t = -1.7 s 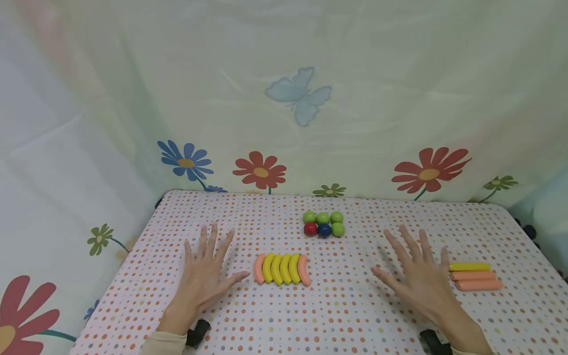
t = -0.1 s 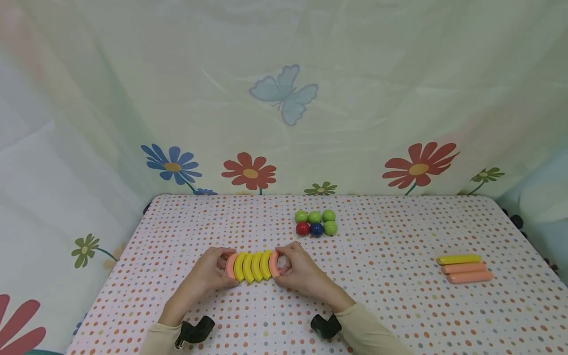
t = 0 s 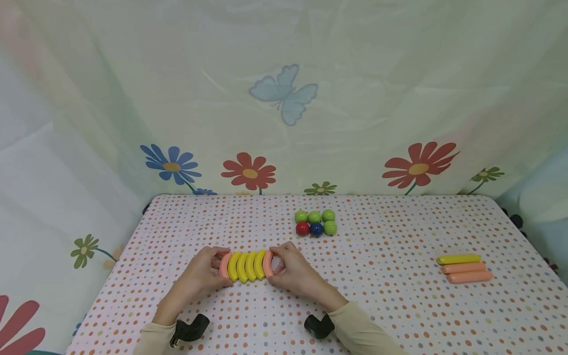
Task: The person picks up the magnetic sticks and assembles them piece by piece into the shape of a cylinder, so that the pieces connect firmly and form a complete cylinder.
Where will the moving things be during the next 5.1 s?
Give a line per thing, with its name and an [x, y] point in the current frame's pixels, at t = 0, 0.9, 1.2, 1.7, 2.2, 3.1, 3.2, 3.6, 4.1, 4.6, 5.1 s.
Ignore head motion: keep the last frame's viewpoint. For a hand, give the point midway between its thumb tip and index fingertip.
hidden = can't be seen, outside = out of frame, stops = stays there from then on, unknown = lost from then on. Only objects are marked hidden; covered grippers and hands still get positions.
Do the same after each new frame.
pink curved magnetic stick: [267, 263] [265, 264] [274, 264] [287, 263] [302, 264] [305, 263] [305, 263] [306, 264] [327, 265] [346, 260] [349, 260]
green magnetic ball: [330, 228] [330, 228] [330, 228] [333, 237] [324, 258] [321, 264] [322, 264] [323, 264] [349, 263] [369, 260] [373, 262]
red magnetic ball: [303, 229] [303, 229] [303, 229] [303, 229] [303, 229] [303, 229] [303, 229] [303, 229] [303, 229] [305, 230] [302, 242]
left hand: [245, 268] [266, 256] [286, 263] [294, 269] [313, 268] [316, 267] [316, 266] [318, 266] [313, 231] [317, 229] [316, 242]
right hand: [282, 265] [341, 224] [344, 227] [342, 239] [333, 260] [328, 268] [327, 268] [327, 267] [349, 265] [368, 259] [372, 261]

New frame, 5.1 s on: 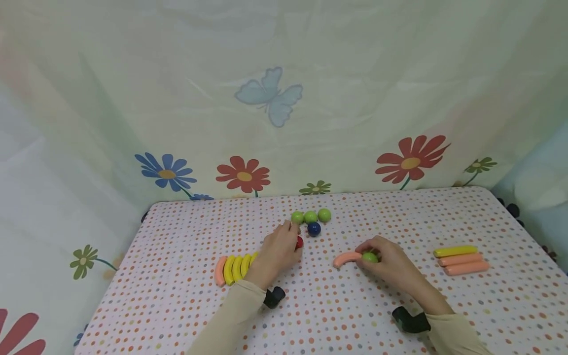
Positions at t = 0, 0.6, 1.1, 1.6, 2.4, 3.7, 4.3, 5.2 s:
pink curved magnetic stick: [346, 257] [333, 255] [327, 256] [326, 261] [340, 257] [347, 256] [333, 260] [331, 259]
yellow curved magnetic stick: [254, 258] [254, 258] [254, 258] [254, 258] [254, 258] [284, 267] [297, 260] [295, 261]
green magnetic ball: [369, 258] [354, 259] [346, 261] [343, 281] [353, 281] [359, 280] [345, 282] [344, 283]
red magnetic ball: [298, 242] [308, 267] [311, 260] [309, 261] [321, 253] [327, 251] [313, 254] [312, 255]
left hand: [312, 241] [321, 268] [323, 263] [325, 263] [307, 253] [298, 268] [310, 261] [310, 262]
right hand: [369, 257] [355, 256] [349, 258] [344, 263] [349, 259] [357, 258] [342, 260] [337, 258]

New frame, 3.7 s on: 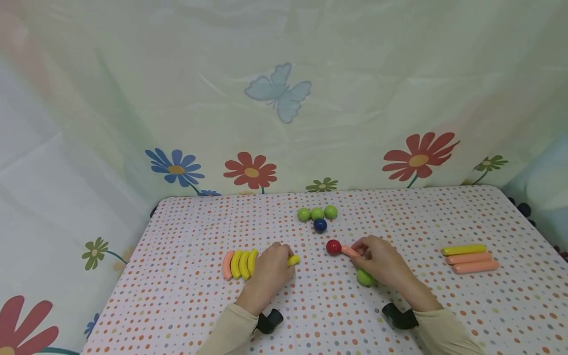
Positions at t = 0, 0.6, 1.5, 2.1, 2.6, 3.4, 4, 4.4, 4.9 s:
pink curved magnetic stick: [353, 253] [340, 256] [337, 256] [333, 254] [356, 279] [366, 282] [361, 281] [357, 280] [354, 280]
yellow curved magnetic stick: [292, 260] [304, 254] [304, 254] [304, 256] [324, 249] [335, 246] [334, 243] stops
green magnetic ball: [366, 277] [351, 279] [350, 279] [350, 281] [353, 292] [355, 296] [348, 293] [342, 292] [339, 291]
red magnetic ball: [334, 248] [319, 250] [318, 252] [320, 251] [339, 252] [355, 255] [353, 254] [350, 253] [348, 254]
dark blue magnetic ball: [320, 225] [320, 225] [320, 225] [320, 225] [324, 226] [309, 243] stops
left hand: [304, 264] [316, 257] [317, 258] [316, 249] [338, 225] [329, 247] stops
right hand: [364, 255] [349, 257] [344, 255] [329, 255] [346, 256] [362, 257] stops

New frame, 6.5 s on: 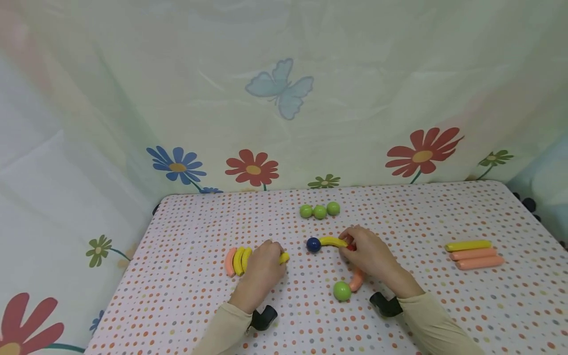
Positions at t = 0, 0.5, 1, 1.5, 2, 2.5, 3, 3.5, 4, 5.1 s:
pink curved magnetic stick: [358, 279] [358, 282] [354, 288] [345, 290] [318, 289] [311, 285] [321, 290] stops
yellow curved magnetic stick: [334, 241] [335, 242] [334, 244] [334, 244] [335, 250] [335, 252] [332, 256] stops
yellow curved magnetic stick: [283, 258] [302, 253] [301, 252] [299, 253] [299, 253] [301, 250] [299, 254] stops
green magnetic ball: [342, 291] [342, 291] [342, 291] [332, 291] [306, 283] [299, 278] stops
red magnetic ball: [351, 248] [354, 249] [352, 258] [352, 258] [345, 270] [342, 272] [340, 276] stops
left hand: [295, 262] [315, 257] stops
right hand: [354, 246] [355, 248] [346, 264] [339, 295] [315, 286] [310, 279] [324, 245] [322, 247] [325, 249] [349, 283]

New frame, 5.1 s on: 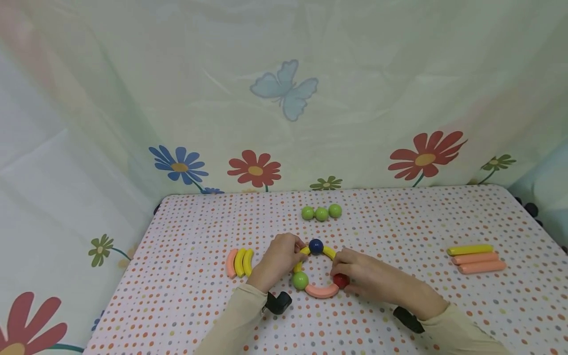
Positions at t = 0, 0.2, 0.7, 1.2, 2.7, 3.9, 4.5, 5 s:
yellow straight magnetic stick: [470, 249] [470, 249] [468, 248] [465, 246] [317, 225] [317, 230] stops
right hand: [350, 286] [349, 285] [441, 244] [473, 247] [329, 221] [329, 229] [345, 226] [457, 245]

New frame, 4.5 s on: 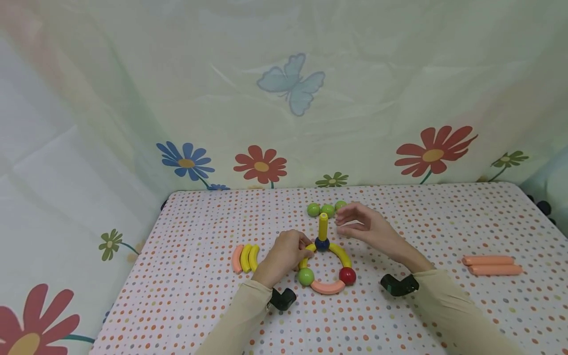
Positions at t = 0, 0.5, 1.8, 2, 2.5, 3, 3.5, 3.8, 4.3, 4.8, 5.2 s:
pink straight magnetic stick: [488, 260] [488, 260] [458, 248] [421, 247] [356, 258] [351, 262] stops
pink straight magnetic stick: [495, 270] [495, 270] [495, 270] [495, 270] [495, 270] [495, 270] [495, 270] [495, 270] [496, 270] [496, 269] [476, 265]
right hand: [351, 223] [466, 243] [463, 245] [423, 245] [369, 254] [362, 259] [362, 261] [364, 261] [440, 252] [505, 266] [490, 263]

